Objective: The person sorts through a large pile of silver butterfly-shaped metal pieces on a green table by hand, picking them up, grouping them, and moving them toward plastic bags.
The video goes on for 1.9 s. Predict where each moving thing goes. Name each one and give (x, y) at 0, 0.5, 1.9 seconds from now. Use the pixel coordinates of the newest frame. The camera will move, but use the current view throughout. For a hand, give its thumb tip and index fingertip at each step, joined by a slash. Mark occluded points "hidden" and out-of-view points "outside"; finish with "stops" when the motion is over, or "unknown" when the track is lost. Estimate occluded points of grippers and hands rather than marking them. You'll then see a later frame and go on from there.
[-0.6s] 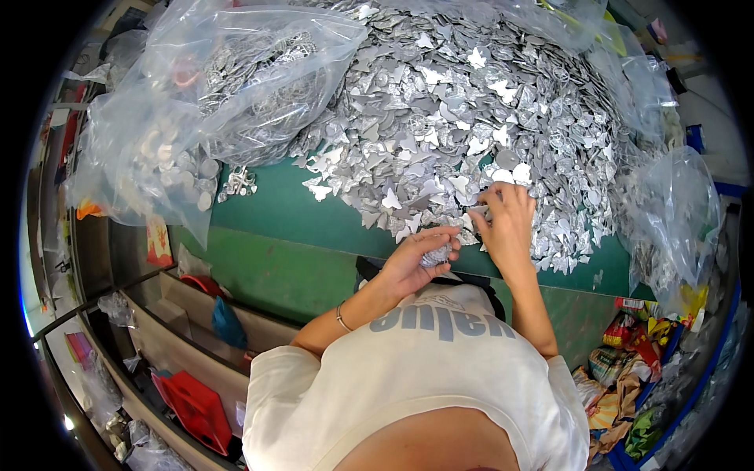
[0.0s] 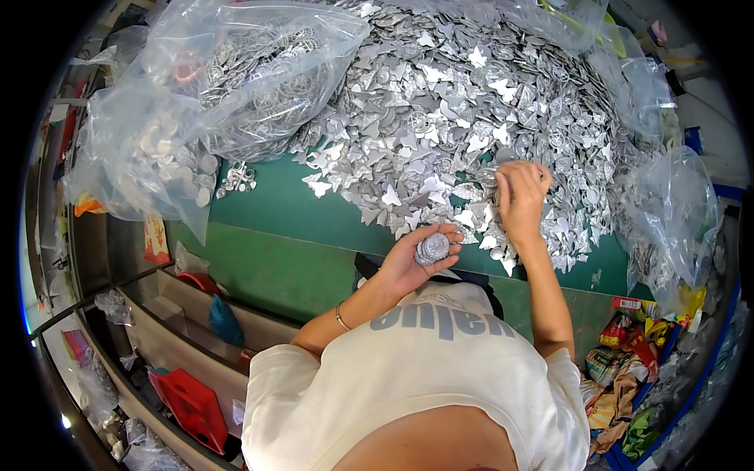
stack of round silver metal pieces: (432, 248) (429, 260) (422, 273)
left hand: (432, 224)/(452, 228) (440, 240)/(452, 240) (438, 246)/(444, 250)
right hand: (496, 177)/(499, 177) (451, 196)/(457, 188) (431, 195)/(446, 183)

